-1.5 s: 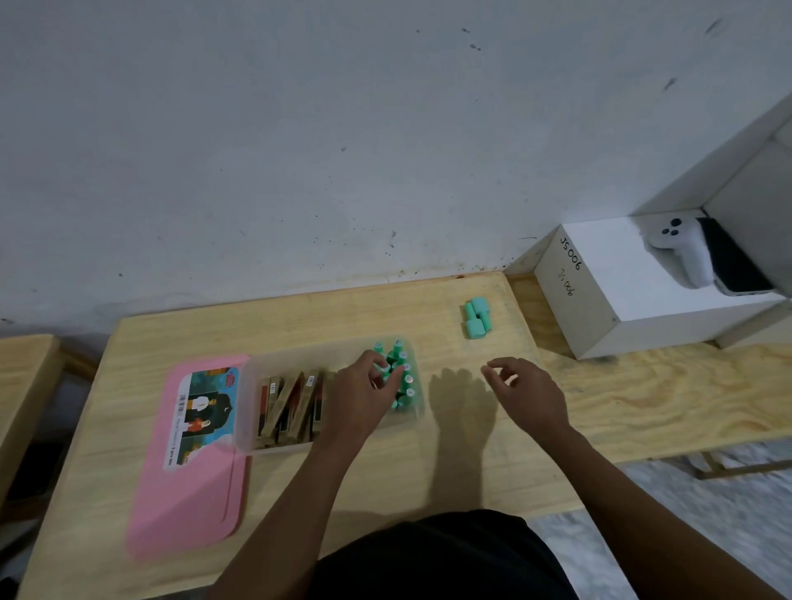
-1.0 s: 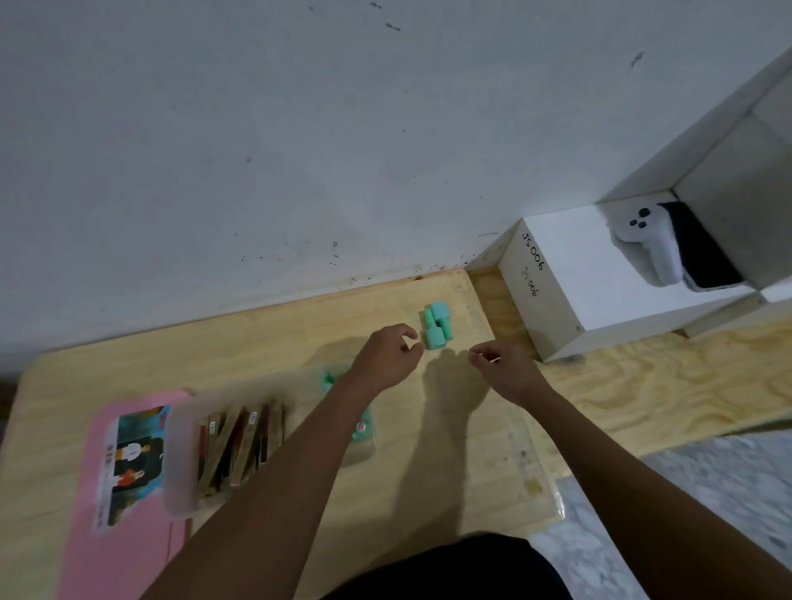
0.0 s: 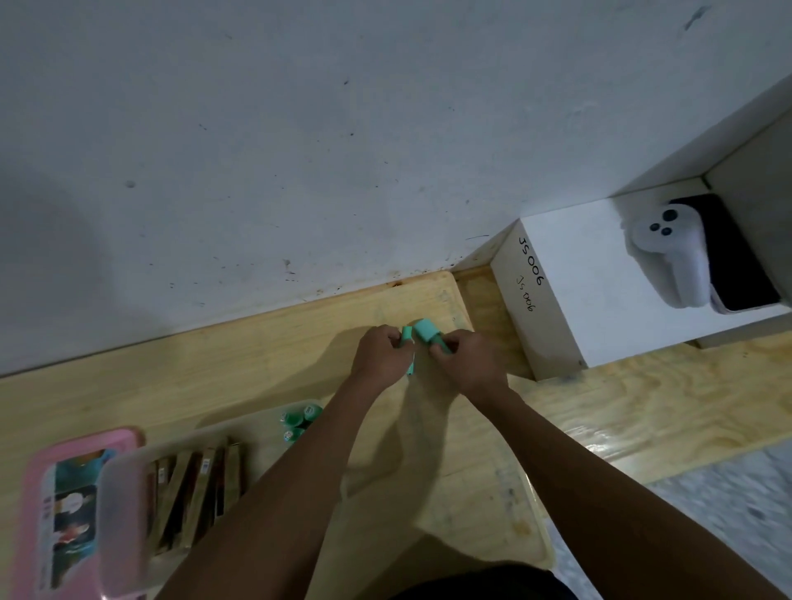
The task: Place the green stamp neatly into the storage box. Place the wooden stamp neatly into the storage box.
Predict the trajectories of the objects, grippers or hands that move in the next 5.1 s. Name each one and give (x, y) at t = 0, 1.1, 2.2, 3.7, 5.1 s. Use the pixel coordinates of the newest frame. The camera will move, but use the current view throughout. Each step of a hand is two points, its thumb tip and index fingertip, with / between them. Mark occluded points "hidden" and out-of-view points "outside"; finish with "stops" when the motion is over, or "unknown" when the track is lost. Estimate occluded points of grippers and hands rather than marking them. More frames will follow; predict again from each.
green stamp: (407, 341) (263, 495) (282, 493) (304, 498) hidden
green stamp: (428, 333) (333, 479) (319, 506) (321, 502) hidden
left hand: (410, 337)/(406, 339) (260, 453)/(281, 448) (286, 497)/(279, 484) (312, 511)/(306, 491) (110, 533)/(94, 518)
right hand: (432, 342)/(440, 341) (349, 446)/(365, 459) (311, 500)/(340, 486) (326, 494)/(346, 485) (239, 514)/(243, 487)

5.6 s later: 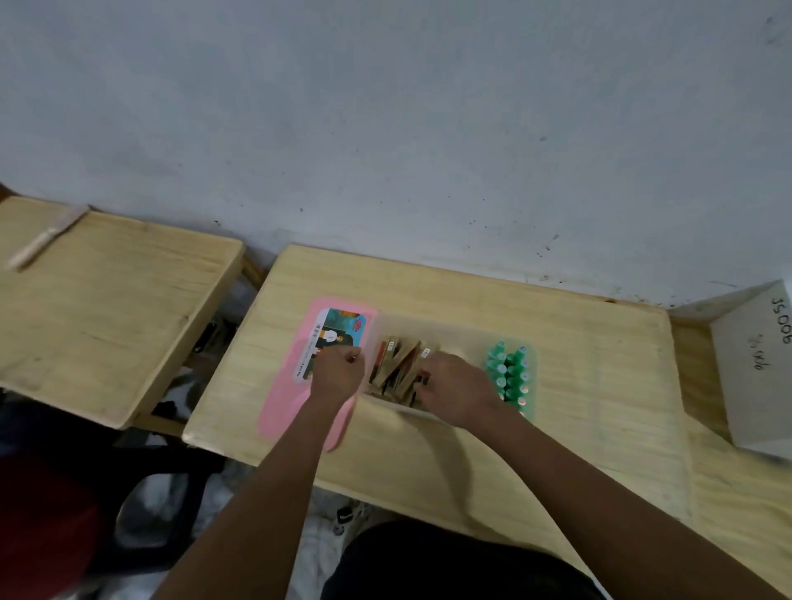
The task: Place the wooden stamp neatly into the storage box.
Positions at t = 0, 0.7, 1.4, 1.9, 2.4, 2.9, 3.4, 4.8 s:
wooden stamp: hidden hidden hidden hidden (396, 353) (371, 361) stops
right hand: (418, 381)/(413, 373) (395, 352)/(400, 356) (381, 349)/(404, 353) (383, 335)/(399, 353) (412, 334)/(402, 350) (387, 354)/(381, 373) (382, 349)/(380, 362) (408, 361)/(428, 370)

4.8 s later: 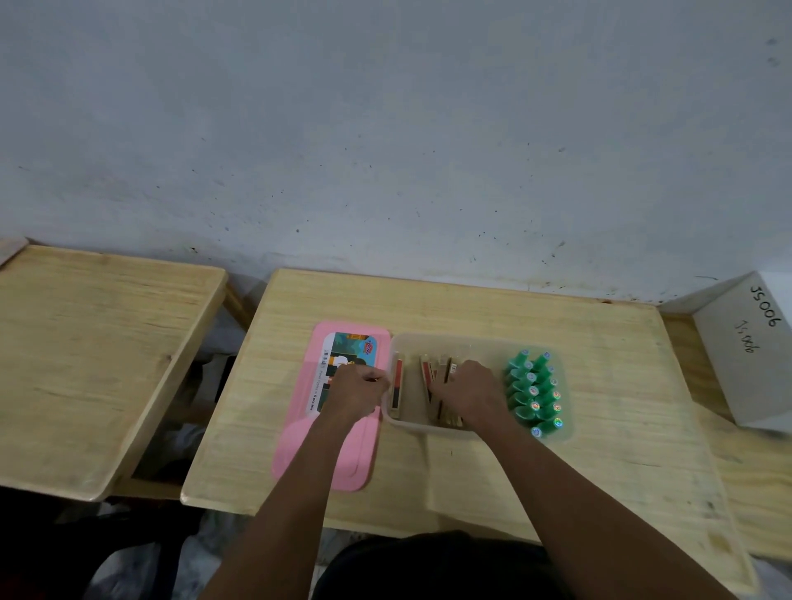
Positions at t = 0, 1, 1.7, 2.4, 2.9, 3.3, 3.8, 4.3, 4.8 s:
wooden stamp: (428, 381) (428, 379) (406, 385) (405, 386) (405, 386) (405, 386) hidden hidden hidden
wooden stamp: hidden hidden hidden (431, 383) (423, 388) (420, 382) (407, 385) stops
right hand: (434, 380)/(454, 386) (431, 380)/(441, 377) (415, 394)/(405, 397) (434, 374)/(443, 370) (428, 383)/(431, 389) (427, 388)/(428, 388) (412, 378)/(404, 389) (443, 383)/(458, 364) (435, 365)/(442, 381)

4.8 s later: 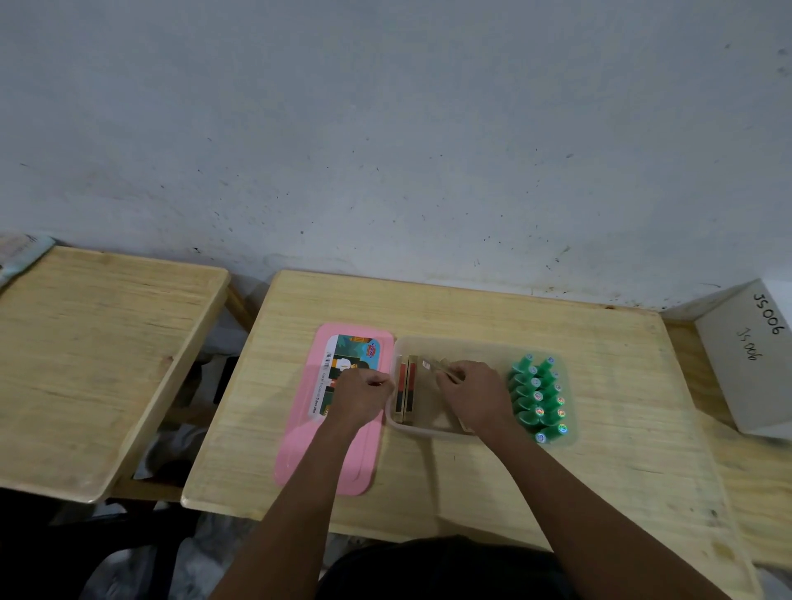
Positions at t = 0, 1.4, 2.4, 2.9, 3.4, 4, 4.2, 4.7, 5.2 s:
wooden stamp: (441, 377) (420, 390) (420, 390) hidden hidden hidden hidden hidden hidden
wooden stamp: hidden hidden (451, 392) (424, 390) stops
right hand: (439, 369)/(446, 385) (427, 388)/(419, 386) (449, 374)/(445, 382) (429, 388)/(426, 404) (430, 386)/(424, 389) (452, 384)/(462, 384) (444, 397)/(456, 396) (456, 372)/(450, 379) (443, 391)/(439, 403)

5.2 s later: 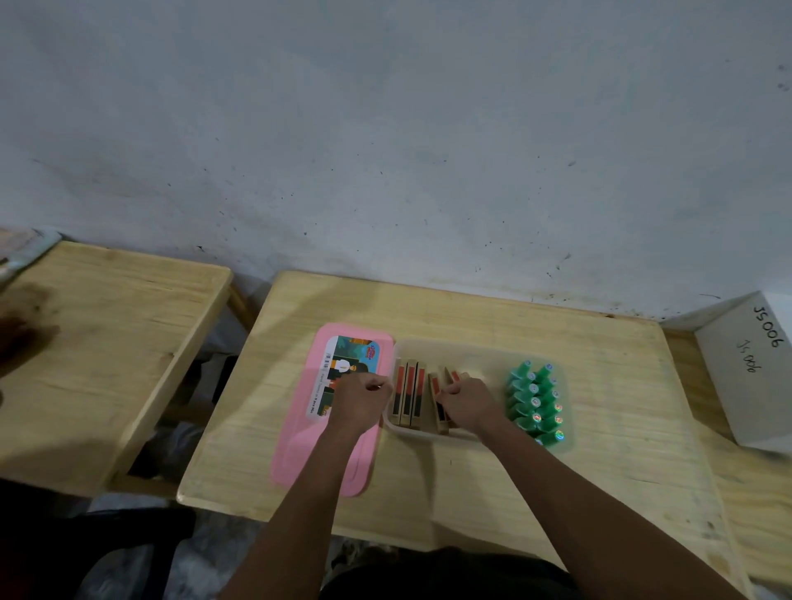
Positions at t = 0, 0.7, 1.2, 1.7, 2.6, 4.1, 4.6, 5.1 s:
wooden stamp: hidden (453, 383) (447, 388) (442, 393) (430, 394) stops
right hand: (441, 394)/(437, 407) (453, 386)/(457, 386) (452, 394)/(460, 394) (440, 384)/(448, 406) (432, 393)/(431, 396) (452, 380)/(444, 378) (444, 391)/(453, 368) (454, 371)/(443, 379)

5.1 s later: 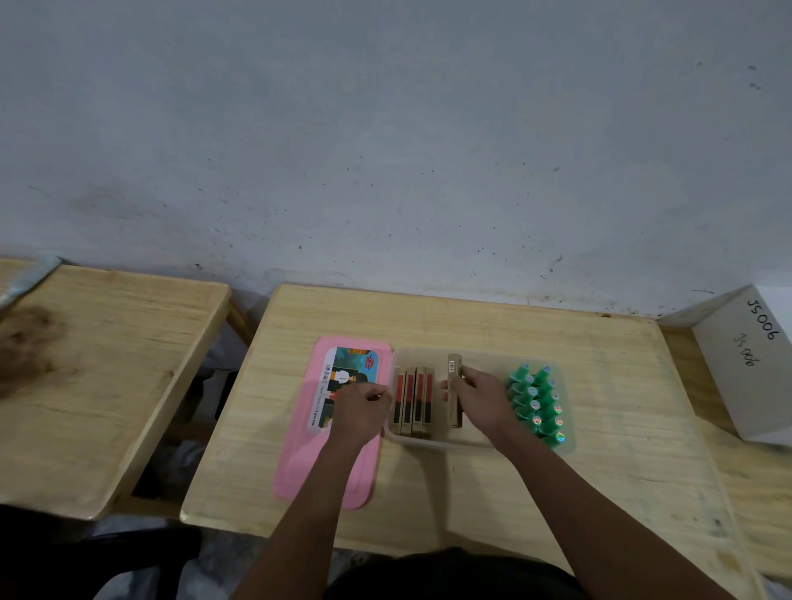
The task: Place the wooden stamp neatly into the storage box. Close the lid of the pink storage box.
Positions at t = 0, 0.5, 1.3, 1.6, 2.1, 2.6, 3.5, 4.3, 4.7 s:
pink box lid with picture label: (334, 421) (334, 421) (334, 421) (334, 421) (334, 421) (334, 421) (331, 386) (455, 345) (476, 383)
wooden stamp: (454, 391) (463, 391) (438, 404) (438, 411) (435, 418) (435, 418) hidden hidden hidden
left hand: (386, 393)/(387, 387) (387, 392)/(386, 386) (388, 393)/(385, 386) (388, 393)/(385, 385) (388, 392)/(385, 384) (364, 381)/(349, 383) (296, 364)/(296, 377) (368, 322)/(360, 322) (405, 380)/(387, 385)
right hand: (452, 377)/(441, 385) (454, 377)/(441, 380) (446, 382)/(439, 389) (432, 381)/(428, 365) (424, 380)/(419, 364) (421, 388)/(423, 368) (403, 425)/(397, 419) (547, 337)/(533, 319) (559, 351)/(563, 333)

